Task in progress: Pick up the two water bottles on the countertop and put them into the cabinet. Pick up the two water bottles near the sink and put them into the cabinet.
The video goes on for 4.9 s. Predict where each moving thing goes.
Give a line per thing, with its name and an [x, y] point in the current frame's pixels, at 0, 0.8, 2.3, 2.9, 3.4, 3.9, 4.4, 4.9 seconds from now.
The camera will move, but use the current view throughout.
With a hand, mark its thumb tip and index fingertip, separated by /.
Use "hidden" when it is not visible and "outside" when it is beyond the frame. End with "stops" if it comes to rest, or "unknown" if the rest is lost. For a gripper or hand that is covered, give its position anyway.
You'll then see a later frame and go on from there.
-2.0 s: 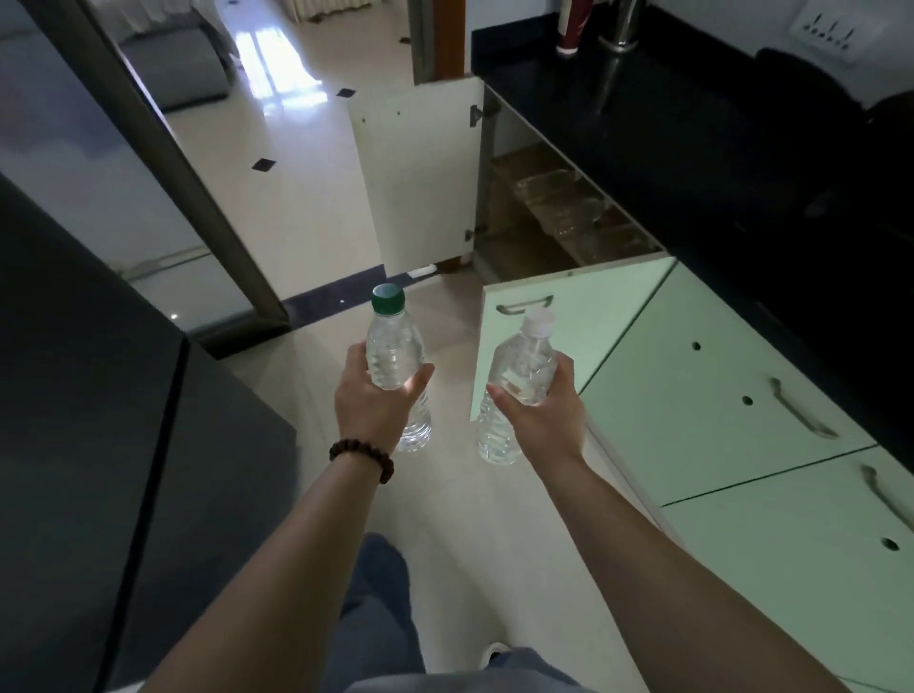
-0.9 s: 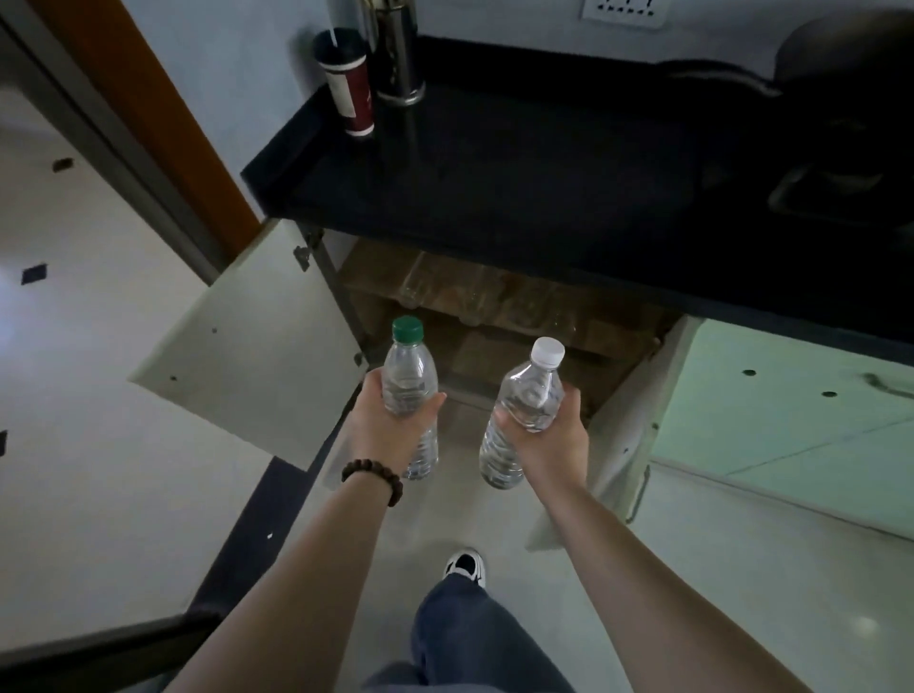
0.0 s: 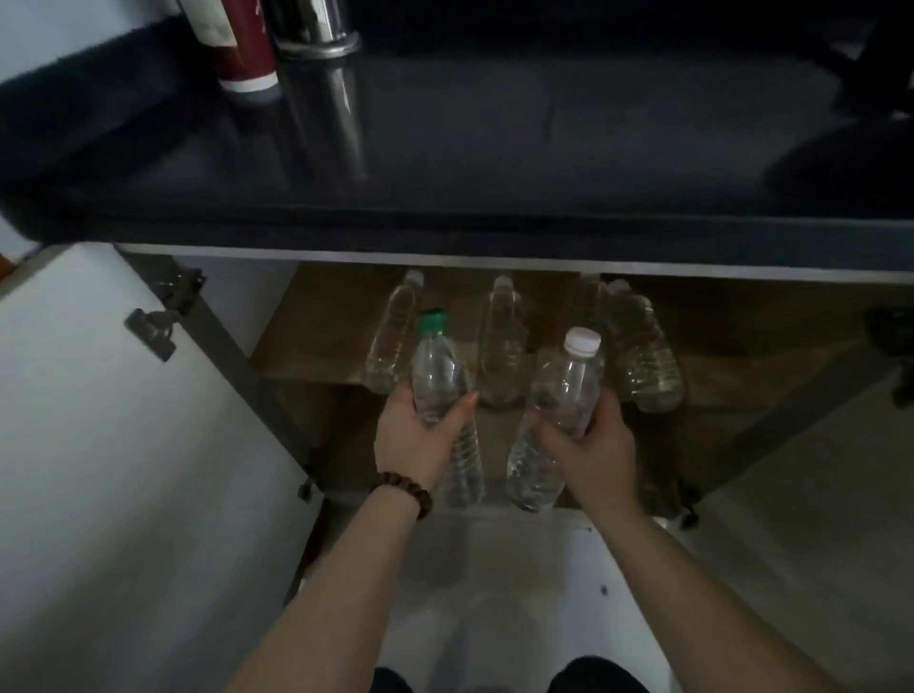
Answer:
clear water bottle with green cap: [446, 403] [455, 305] [467, 309] [467, 309] hidden hidden hidden hidden
clear water bottle with white cap: [557, 417] [537, 318] [695, 222] hidden hidden hidden hidden hidden
left hand: [474, 397]/[442, 380] [479, 291]/[450, 283] [623, 274]/[532, 206] unknown
right hand: [529, 416]/[565, 384] [515, 290]/[543, 288] [736, 324]/[778, 263] unknown

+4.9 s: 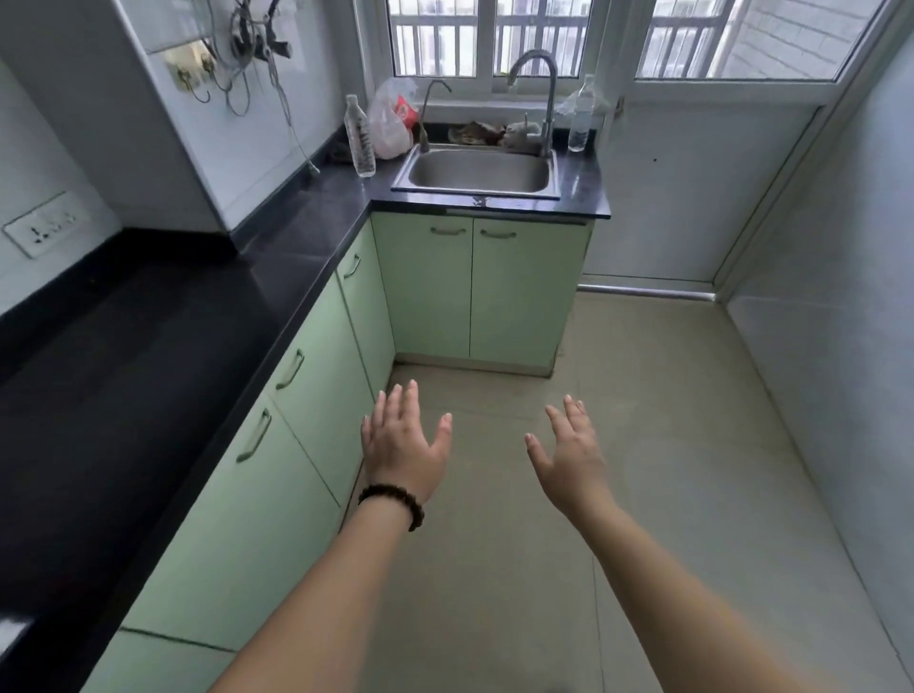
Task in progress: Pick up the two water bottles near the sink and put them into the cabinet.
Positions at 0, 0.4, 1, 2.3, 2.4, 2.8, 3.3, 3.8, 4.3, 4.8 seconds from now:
clear water bottle with white cap: [360, 139] [360, 139] [360, 139] [365, 133] [376, 127] [458, 109] [530, 116] [528, 129] [519, 135] [519, 118]
left hand: [444, 414]/[408, 379] [472, 291]/[444, 272] [451, 191]/[426, 181] [377, 124]/[361, 125] [388, 118]/[373, 120] [471, 103]/[459, 102] [545, 107]/[529, 111] [542, 121]/[528, 120] [533, 128]/[520, 126] [533, 109]/[519, 111]
right hand: [529, 432]/[551, 401] [534, 305]/[548, 290] [504, 198]/[513, 188] [433, 144]/[441, 136] [441, 139]/[451, 130] [507, 119]/[521, 111] [581, 125]/[594, 118] [573, 108]/[599, 106] [574, 110]/[589, 108] [575, 102]/[585, 98]

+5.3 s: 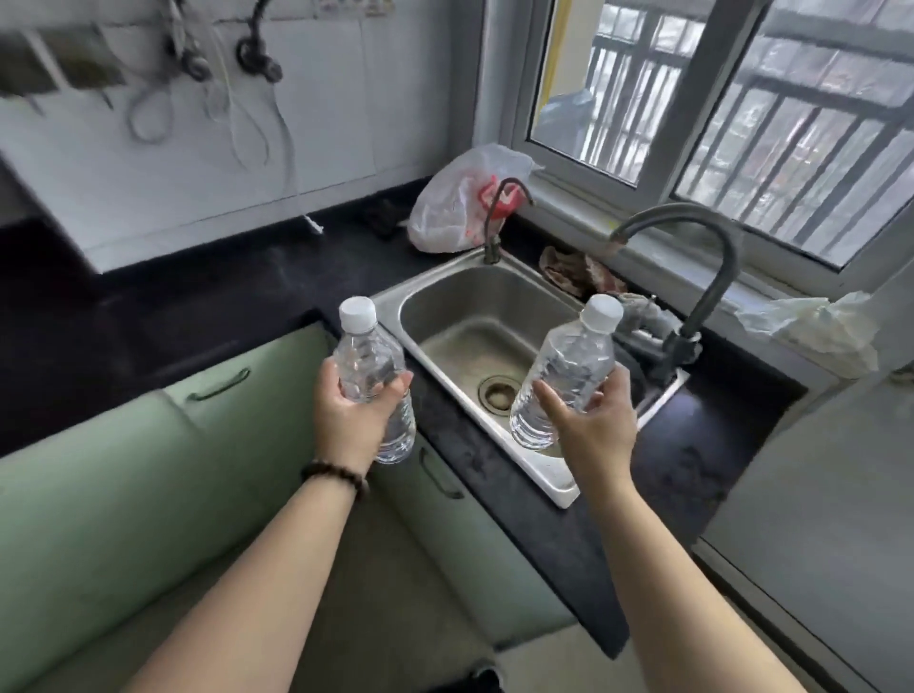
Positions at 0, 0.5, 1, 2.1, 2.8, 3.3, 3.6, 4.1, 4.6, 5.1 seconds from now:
clear water bottle with white cap: [376, 380] outside hidden hidden hidden hidden hidden hidden hidden hidden
clear water bottle with white cap: [566, 373] [141, 582] outside hidden hidden hidden hidden hidden hidden hidden
left hand: [408, 376]/[371, 364] outside unknown
right hand: [533, 385]/[579, 367] [68, 650]/[138, 583] outside unknown

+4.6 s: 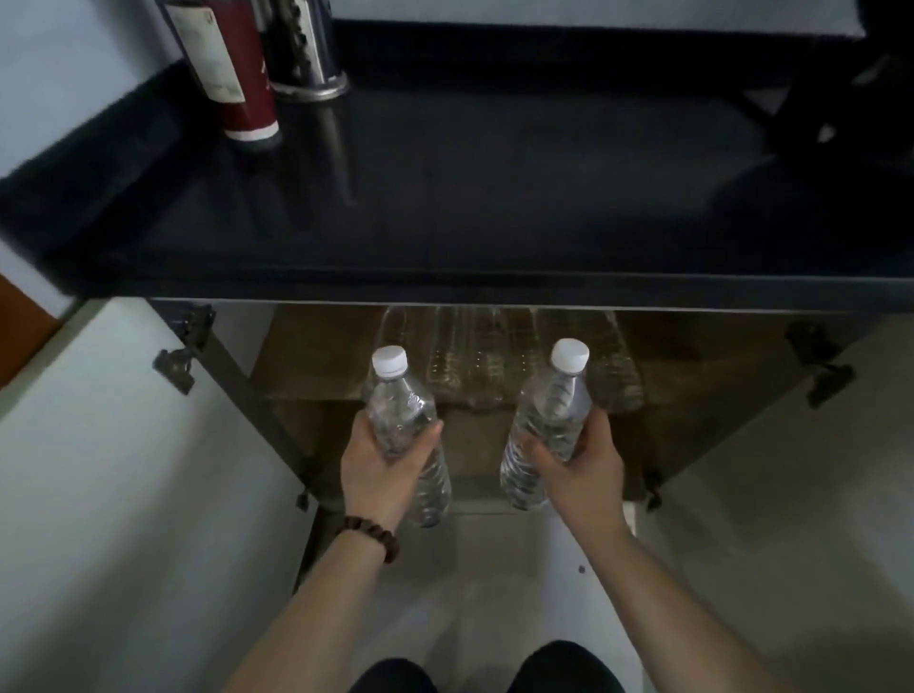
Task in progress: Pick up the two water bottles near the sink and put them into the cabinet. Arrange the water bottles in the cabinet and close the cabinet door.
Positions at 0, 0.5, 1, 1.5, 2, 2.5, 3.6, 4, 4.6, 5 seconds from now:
clear water bottle with white cap: [524, 350] [524, 350] [524, 350] [524, 350] [517, 345] [532, 335] [549, 341] [545, 340] [545, 350] [545, 350]
clear water bottle with white cap: [407, 433] [347, 375] [345, 359] [358, 353] [358, 358] [358, 358] [358, 358] [358, 358] [351, 354] [341, 376]
clear water bottle with white cap: [546, 423] [459, 375] [423, 342] [425, 338] [423, 338] [423, 338] [423, 338] [437, 336] [430, 347] [429, 354]
clear water bottle with white cap: [487, 357] [487, 357] [487, 357] [487, 357] [482, 340] [490, 343] [510, 331] [509, 353] stops
clear water bottle with white cap: [564, 329] [564, 329] [564, 329] [564, 329] [564, 329] [564, 329] [589, 350] [557, 407] stops
clear water bottle with white cap: [611, 364] [611, 364] [611, 364] [611, 364] [582, 347] [611, 348] [613, 375] stops
left hand: [442, 426]/[401, 406] [372, 347]/[355, 361] [379, 332]/[349, 329] [382, 350]/[369, 326] [533, 423]/[533, 363] [545, 390]/[555, 360] [534, 387]/[538, 336] [452, 360]/[441, 326] [365, 366]/[345, 345] [343, 381]/[326, 361]
right hand: [518, 436]/[558, 403] [437, 365]/[450, 357] [399, 304]/[428, 314] [403, 316]/[423, 313] [561, 373]/[577, 332] [597, 386]/[608, 347] [577, 379]/[576, 337] [515, 376]/[520, 321] [403, 419]/[412, 347] [395, 403]/[416, 353]

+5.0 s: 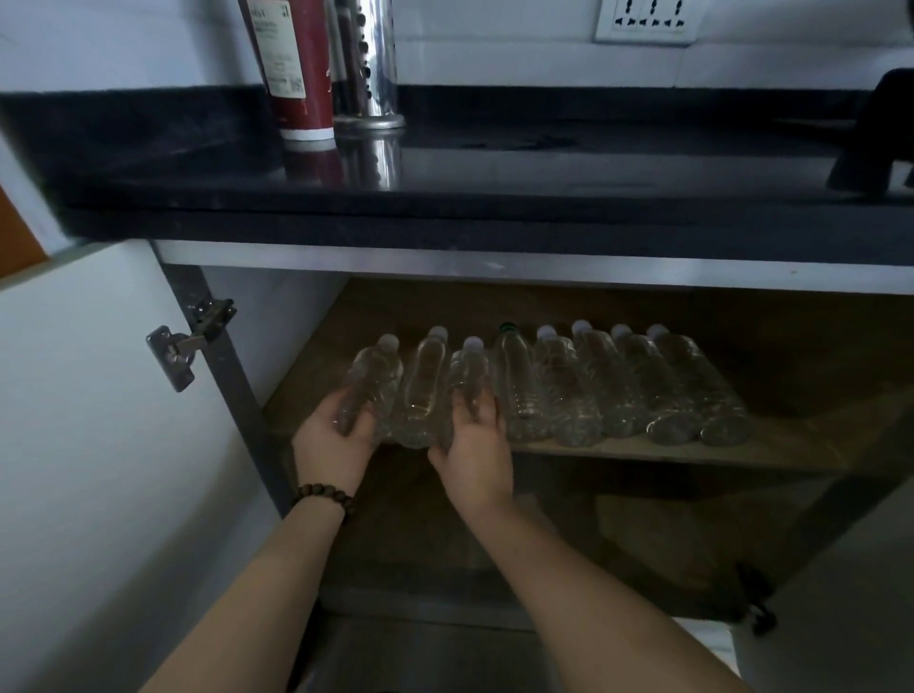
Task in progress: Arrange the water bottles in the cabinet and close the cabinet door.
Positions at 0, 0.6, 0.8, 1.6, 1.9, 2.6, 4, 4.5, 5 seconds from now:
clear water bottle with green cap: [520, 383] [520, 383] [520, 383] [520, 383] [520, 383] [452, 372] [600, 361] [611, 361] [611, 361]
clear water bottle with white cap: [367, 393] [413, 383] [413, 383] [413, 383] [413, 383] [383, 381] [523, 368] [527, 366] [528, 360]
clear water bottle with white cap: [470, 389] [625, 349] [684, 353] [693, 354] [701, 356] [706, 362] stops
clear water bottle with white cap: [421, 389] [512, 344] [571, 342] [642, 351] [651, 360] [648, 353] stops
clear water bottle with white cap: [566, 389] [566, 389] [566, 389] [566, 389] [566, 389] [566, 389] [566, 374] [580, 376] [588, 379]
left hand: [367, 403]/[351, 382] [520, 360]/[496, 333] [596, 354]/[572, 328] [697, 393]/[674, 354] [675, 410]/[660, 353] [403, 407]/[386, 376] [580, 425]/[526, 365] [586, 426]/[553, 376] [578, 416]/[551, 364]
right hand: [428, 440]/[456, 379] [625, 381]/[643, 339] [680, 383]/[692, 349] [694, 395]/[696, 355] [693, 400]/[696, 344] [410, 420]/[425, 368] [585, 388]/[623, 318] [667, 419]/[734, 358] [659, 407]/[732, 356]

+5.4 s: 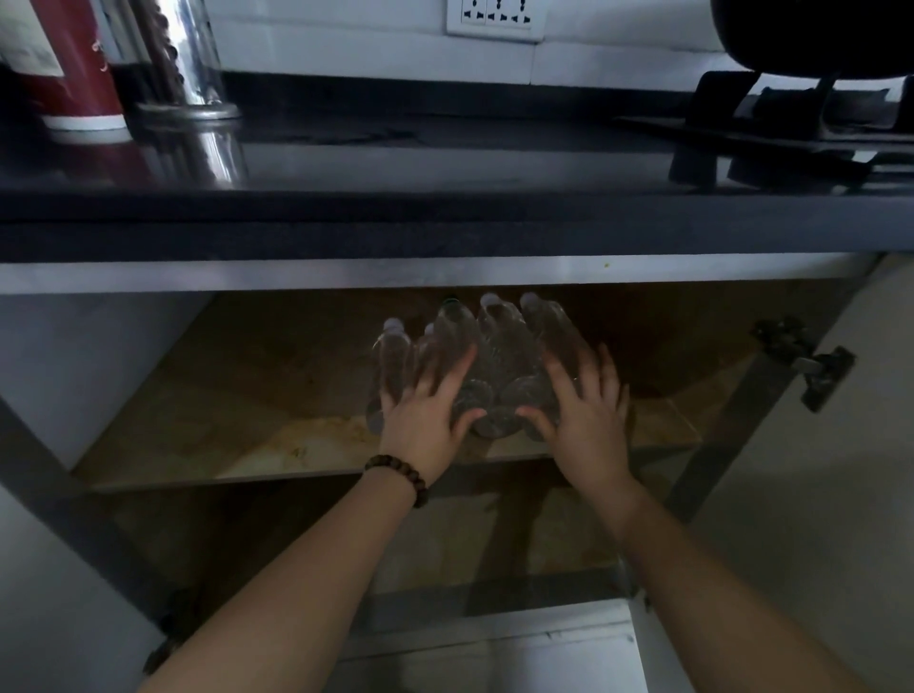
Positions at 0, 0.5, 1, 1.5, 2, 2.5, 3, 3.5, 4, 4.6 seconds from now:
clear water bottle with white cap: [427, 357] [430, 358] [447, 376] [447, 376] [447, 376] [447, 376] [447, 376] hidden hidden hidden
pale green cabinet door: [57, 593] [57, 593] [57, 593] [57, 593] [57, 593] [57, 593] [57, 593] [57, 593] [57, 593] outside
left hand: [483, 405]/[467, 341] [487, 400]/[467, 328] [442, 431]/[395, 371] [445, 429]/[393, 367] [468, 423]/[428, 355] [497, 419]/[464, 344] [487, 414]/[456, 337] [454, 384]/[395, 327] unknown
right hand: [518, 404]/[547, 341] [512, 401]/[544, 338] [534, 423]/[609, 354] [535, 418]/[611, 353] [575, 418]/[611, 378] [524, 392]/[553, 331] [521, 385]/[557, 324] [523, 372]/[572, 319] [464, 215]/[575, 173] unknown

